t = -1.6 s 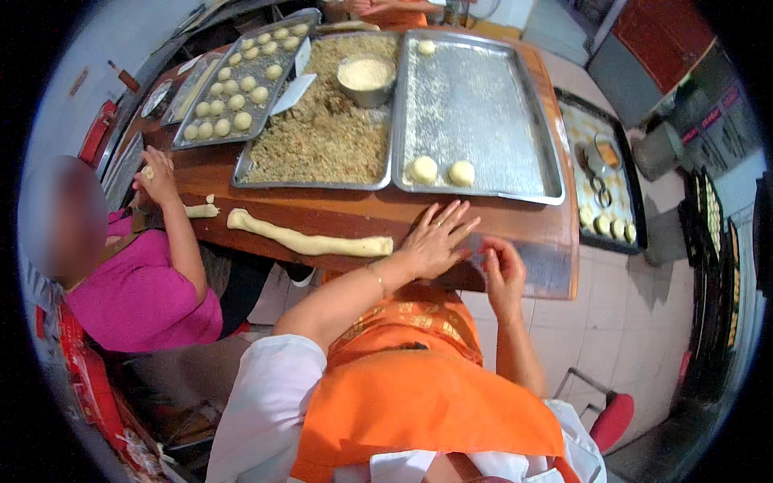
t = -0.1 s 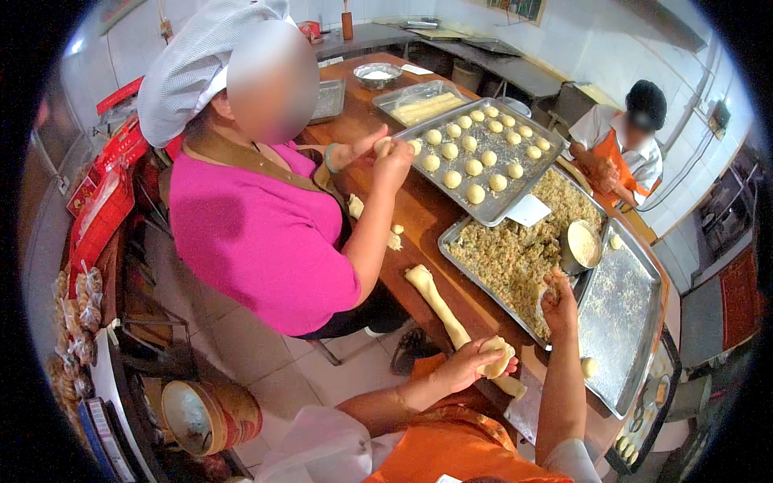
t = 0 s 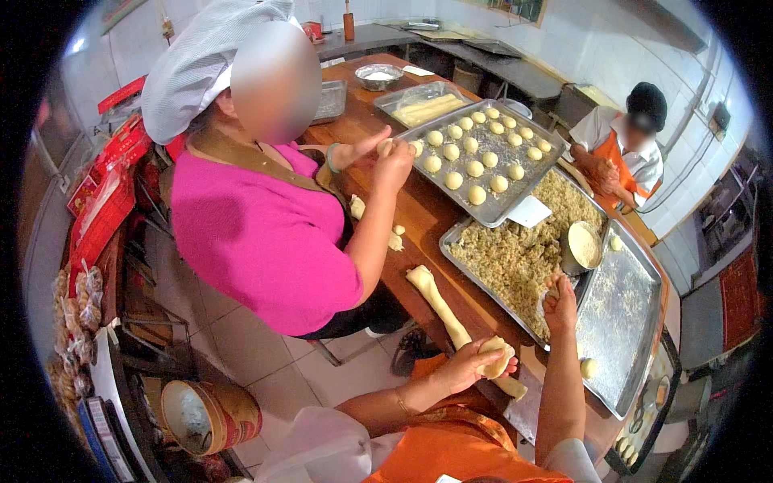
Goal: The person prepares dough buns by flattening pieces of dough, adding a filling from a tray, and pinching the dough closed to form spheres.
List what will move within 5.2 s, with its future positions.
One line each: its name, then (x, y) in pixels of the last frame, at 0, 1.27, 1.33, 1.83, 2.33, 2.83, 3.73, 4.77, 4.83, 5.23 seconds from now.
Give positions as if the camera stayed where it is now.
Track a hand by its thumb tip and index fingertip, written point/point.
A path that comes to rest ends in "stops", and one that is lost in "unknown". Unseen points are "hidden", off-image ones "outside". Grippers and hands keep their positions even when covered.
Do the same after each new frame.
round dough bun: (496, 356) (495, 358) (495, 358) (493, 359) (493, 344) (522, 303) (532, 311) (525, 341) (531, 339) (532, 348)
handful of filling: (553, 292) (572, 288) (572, 291) (560, 293) (547, 295) (530, 297) hidden (531, 344) (534, 344) (532, 351)
left hand: (499, 351)/(508, 349) (495, 348)/(506, 348) (495, 349)/(506, 348) (493, 349)/(504, 349) (496, 335)/(504, 336) (519, 283)/(529, 282) (529, 282)/(553, 292) (525, 306)/(538, 320) (527, 302)/(546, 315) (530, 315)/(540, 331)
right hand: (569, 272)/(559, 285) (591, 273)/(578, 276) (593, 276)/(582, 280) (584, 274)/(569, 274) (579, 278)/(569, 282) (531, 304)/(533, 282) (538, 314)/(540, 308) (535, 340)/(543, 313) (546, 341)/(555, 310) (531, 356)/(546, 324)

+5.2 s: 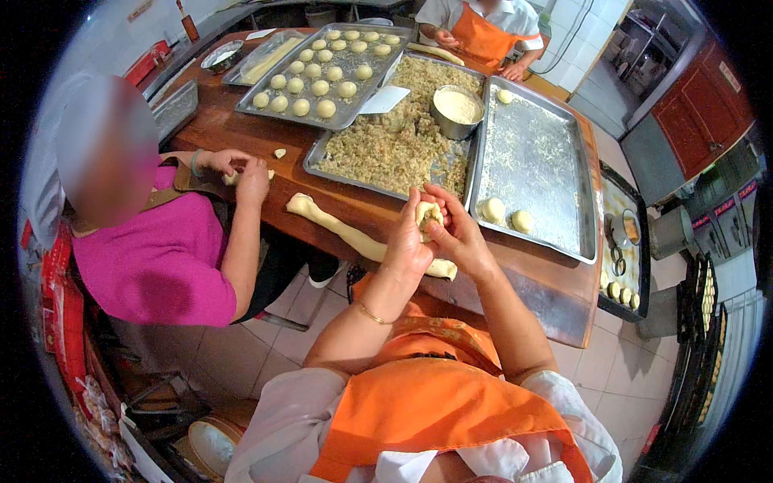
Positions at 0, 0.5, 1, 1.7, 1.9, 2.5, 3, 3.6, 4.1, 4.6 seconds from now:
round dough bun: (428, 219) (429, 227) (433, 223) (429, 236) (430, 240) (456, 241) (473, 246) stops
handful of filling: (429, 222) hidden hidden hidden (430, 239) hidden hidden hidden hidden hidden
left hand: (406, 188)/(429, 199) (410, 196)/(434, 205) (419, 202)/(442, 207) (417, 211)/(433, 215) (406, 210)/(433, 221) (431, 216)/(458, 221) (449, 239)/(475, 230) (458, 241)/(477, 235) (463, 256)/(477, 231) (469, 254)/(477, 216)
right hand: (428, 226)/(429, 189) (424, 228)/(428, 183) (438, 231)/(437, 177) (422, 250)/(411, 213) (424, 270)/(422, 208) (439, 244)/(438, 201) (471, 232)/(443, 209) (486, 235)/(442, 232) (490, 240)/(442, 228) (498, 231)/(445, 223)

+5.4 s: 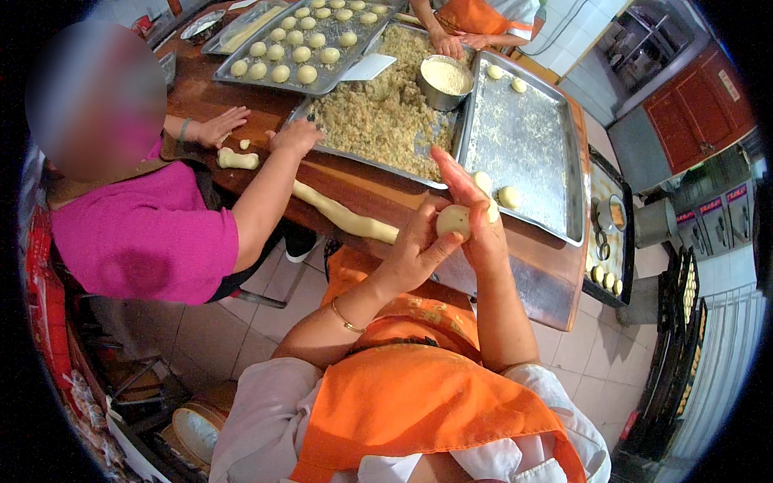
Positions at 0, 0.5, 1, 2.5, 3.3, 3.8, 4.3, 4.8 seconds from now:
round dough bun: (454, 222) (448, 223) (436, 219) (426, 211) (432, 222) (457, 233) (471, 253) (471, 254)
small dough scrap: hidden hidden hidden hidden hidden (486, 219) (510, 263) (508, 260)
left hand: (458, 234)/(456, 202) (434, 204)/(452, 208) (419, 191)/(443, 194) (406, 192)/(427, 185) (414, 194)/(442, 210) (464, 248)/(468, 221) (475, 268)/(478, 237) (484, 230)/(480, 211)
right hand: (485, 195)/(426, 193) (443, 204)/(452, 202) (464, 210)/(465, 201) (447, 215)/(447, 203) (449, 216)/(449, 205) (480, 224)/(477, 215) (509, 271)/(513, 252) (522, 283)/(524, 273)

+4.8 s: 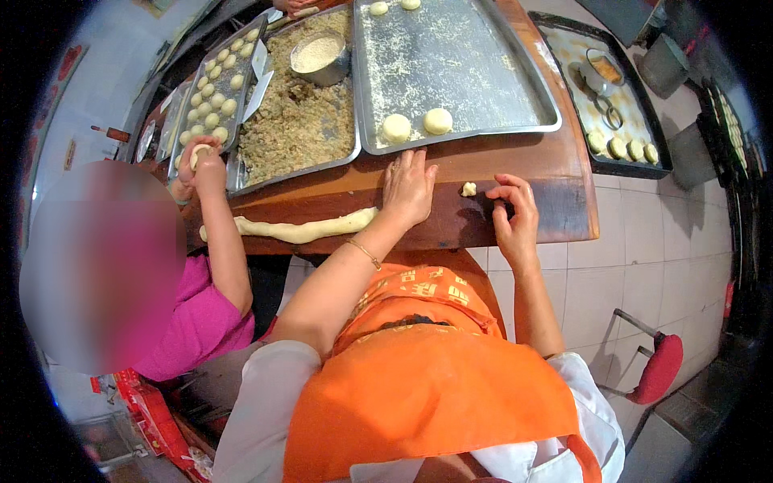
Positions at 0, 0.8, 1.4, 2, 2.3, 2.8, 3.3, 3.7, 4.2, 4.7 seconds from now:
round dough bun: (423, 205) (422, 207) (416, 193) (479, 117) (477, 115) (470, 115) stops
flattened dough piece: hidden hidden hidden hidden hidden hidden hidden (371, 219) (398, 212) (409, 222)
left hand: (433, 170)/(423, 152) (435, 207)/(421, 174) (389, 180)/(417, 174) (331, 207)/(359, 199) (332, 215)/(346, 204) (355, 238)/(351, 219) (351, 224)/(352, 223) (362, 220)/(358, 211) (399, 217)/(400, 197) (401, 212)/(398, 203)
right hand: (502, 208)/(496, 196) (496, 217)/(487, 208) (419, 209)/(415, 168) (477, 127)/(478, 103) (473, 122)/(475, 97) (372, 228)/(367, 205) (361, 228)/(370, 224) (364, 224)/(372, 230) (395, 224)/(403, 216) (478, 196)/(473, 186)

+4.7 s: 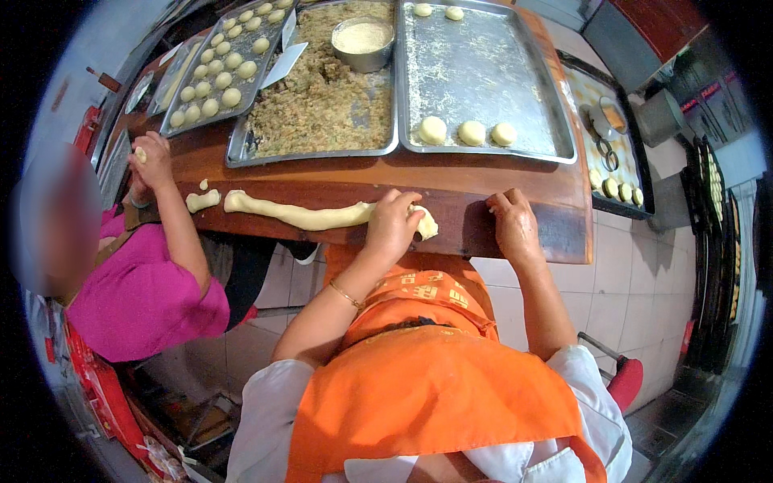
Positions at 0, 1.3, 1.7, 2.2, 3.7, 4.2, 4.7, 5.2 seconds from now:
flattened dough piece: (425, 223) (423, 231) (426, 230) (429, 230) (347, 216) (330, 213) (333, 215) (322, 197)
left hand: (419, 212)/(417, 203) (461, 202)/(474, 168) (449, 220)/(447, 173) (445, 199)/(447, 159) (339, 213)/(350, 197) (322, 212)/(334, 194) (323, 213)/(337, 198) (320, 185)/(330, 179)
right hand: (494, 210)/(492, 199) (500, 203)/(496, 187) (502, 208)/(495, 197) (495, 213)/(490, 204) (340, 130)/(348, 119) (369, 78)/(357, 96) (365, 74)/(355, 97) (361, 72)/(352, 91)

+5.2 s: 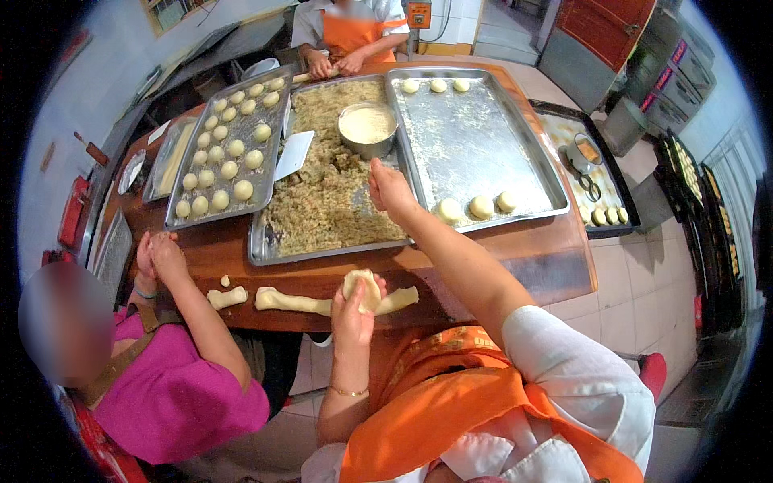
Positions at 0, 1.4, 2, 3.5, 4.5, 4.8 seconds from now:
flattened dough piece: (361, 289) (347, 209) (356, 227) (386, 269) (432, 289) (443, 280)
handful of filling: hidden (356, 212) (360, 227) (391, 266) hidden hidden
left hand: (358, 279)/(364, 271) (331, 205)/(345, 193) (330, 214)/(348, 209) (349, 253)/(377, 229) (406, 285)/(428, 253) (415, 287)/(429, 257)
right hand: (373, 161)/(367, 181) (361, 215)/(350, 201) (369, 217)/(350, 191) (385, 298)/(364, 249) (413, 302)/(384, 262) (424, 284)/(395, 278)

